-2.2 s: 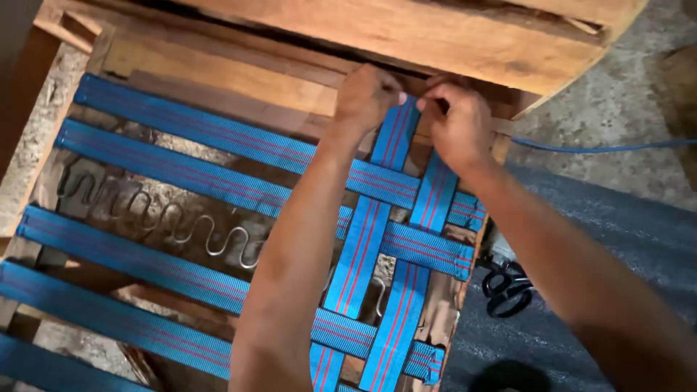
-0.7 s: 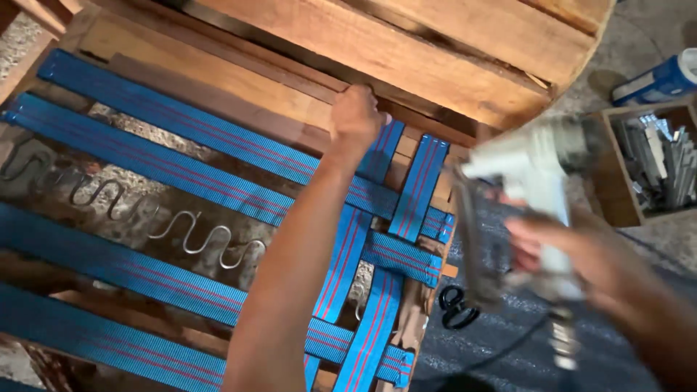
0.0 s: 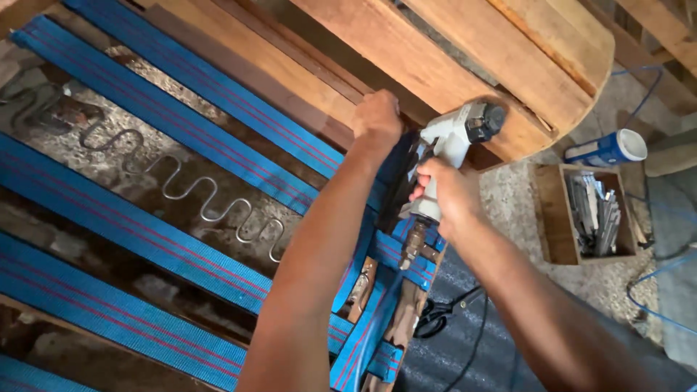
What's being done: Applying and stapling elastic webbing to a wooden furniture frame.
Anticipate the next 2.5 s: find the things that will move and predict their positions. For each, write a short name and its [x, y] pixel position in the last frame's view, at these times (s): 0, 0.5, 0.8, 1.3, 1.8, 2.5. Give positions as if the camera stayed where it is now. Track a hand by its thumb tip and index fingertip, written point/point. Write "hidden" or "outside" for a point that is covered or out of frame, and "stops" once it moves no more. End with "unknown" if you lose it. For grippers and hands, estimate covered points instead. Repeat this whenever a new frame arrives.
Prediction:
grey pneumatic staple gun: [444, 150] [449, 147] [442, 144] [444, 145] [439, 133] [447, 129]
left hand: [393, 115]/[394, 108] [391, 112]/[395, 107] [392, 123]/[395, 118] [393, 126]/[396, 123] [389, 129]/[391, 125] [385, 113]/[367, 115]
right hand: [422, 165]/[426, 167] [428, 167]/[431, 169] [422, 164]/[423, 168] [423, 161]/[422, 162] [421, 153]/[421, 156] [434, 152]/[436, 155]

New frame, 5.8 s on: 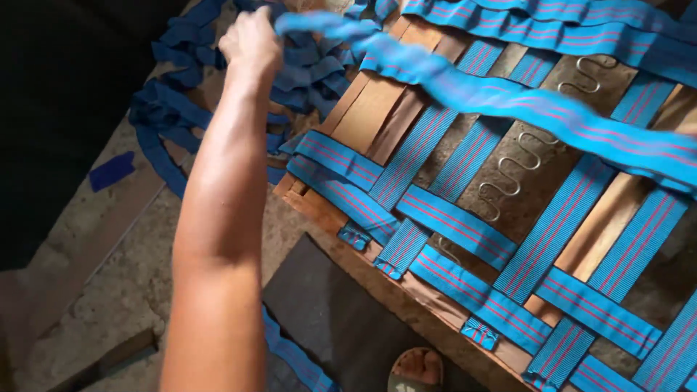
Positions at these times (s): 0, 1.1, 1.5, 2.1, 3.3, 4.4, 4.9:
blue red-striped webbing strap: [501, 100] [404, 117] [402, 117] [410, 118] [520, 218] [492, 189] [559, 218]
left hand: [274, 19]/[275, 7] [436, 163]/[436, 152] [425, 168]/[424, 166] [459, 163]/[436, 179] [566, 214]/[587, 200] [582, 226]/[585, 207] outside
right hand: [670, 180]/[645, 134] [433, 167]/[438, 147] [480, 147]/[485, 137] [460, 164]/[470, 149] [572, 233]/[583, 217] [620, 273]/[623, 266] outside

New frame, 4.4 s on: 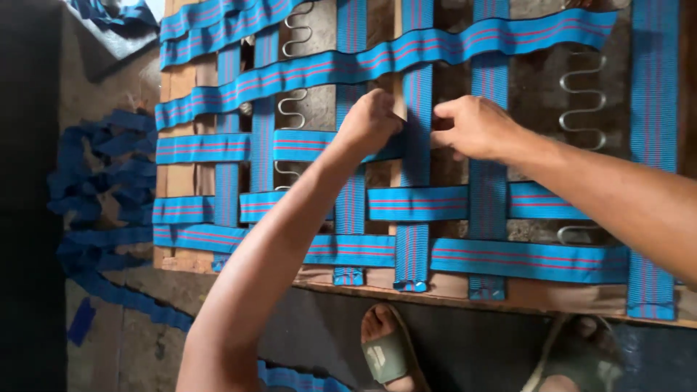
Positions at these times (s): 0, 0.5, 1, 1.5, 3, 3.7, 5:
blue red-striped webbing strap: [305, 145] [329, 139] [341, 138] [399, 135] [483, 130] [532, 126] outside
left hand: [400, 122]/[394, 106] [456, 97]/[455, 85] [514, 134]/[522, 96] [614, 118]/[615, 116] outside outside outside
right hand: [427, 142]/[434, 133] [497, 122]/[490, 102] [570, 92]/[573, 80] outside/[695, 100] outside outside outside

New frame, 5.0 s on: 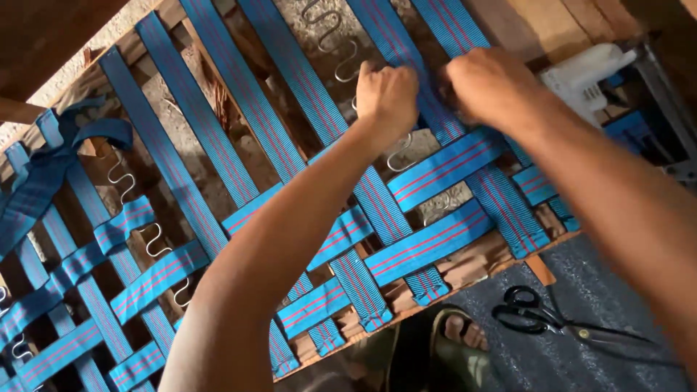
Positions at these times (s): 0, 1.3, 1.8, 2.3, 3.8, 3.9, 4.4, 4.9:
grey pneumatic staple gun: [588, 82] [588, 82] [645, 86] outside outside outside outside outside
blue red-striped webbing strap: [251, 212] [396, 140] [387, 142] [378, 143] [363, 140] [362, 137] [364, 157] [489, 115]
left hand: [401, 103]/[407, 100] [531, 48]/[529, 23] unknown
right hand: [463, 87]/[459, 86] [572, 125]/[624, 61] [595, 144]/[648, 78] [622, 134]/[678, 74] [593, 11]/outside [604, 45]/[653, 0] [598, 138]/[651, 105] [533, 28]/[558, 34]

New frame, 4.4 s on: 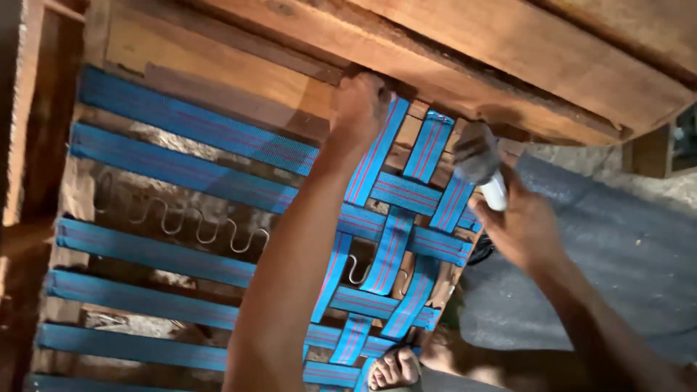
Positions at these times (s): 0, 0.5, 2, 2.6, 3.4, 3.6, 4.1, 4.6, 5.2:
grey pneumatic staple gun: [485, 166] [401, 146] [362, 159] [355, 170] [372, 181] [431, 220] [405, 213] hidden hidden
blue red-striped webbing strap: [332, 278] [378, 167] [372, 150] outside stops
left hand: [391, 91]/[383, 90] [376, 84]/[377, 81] [371, 84]/[377, 80] [264, 184]/[259, 175] [268, 196]/[262, 199] [267, 210]/[259, 217] outside outside outside
right hand: [474, 206]/[487, 170] [393, 170]/[406, 149] [388, 160]/[391, 143] [384, 157]/[388, 141] [394, 150]/[398, 149] [447, 178]/[452, 155] [455, 203]/[441, 170] [444, 232]/[439, 204] outside

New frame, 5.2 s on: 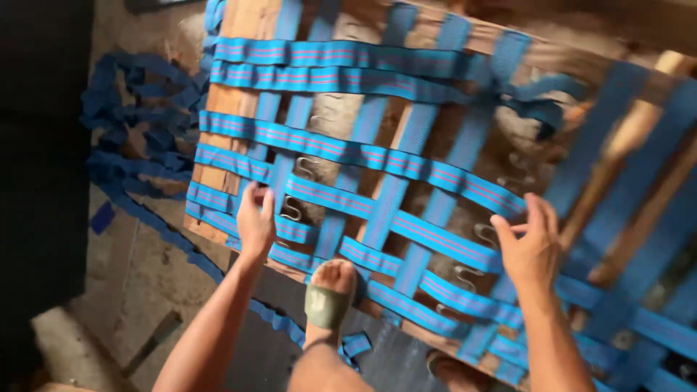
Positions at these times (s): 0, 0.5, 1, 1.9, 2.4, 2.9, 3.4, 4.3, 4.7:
blue red-striped webbing strap: [365, 156] [372, 152] [269, 54] [225, 108] [222, 109] [240, 111] [299, 136] [315, 138] [317, 140]
left hand: [270, 192]/[257, 184] [261, 112]/[233, 119] [152, 91]/[160, 90] [254, 141]/[253, 138] [252, 139]/[248, 128] [310, 145]/[317, 127] [354, 145]/[354, 135] [416, 168]/[424, 164] [444, 191]/[445, 186]

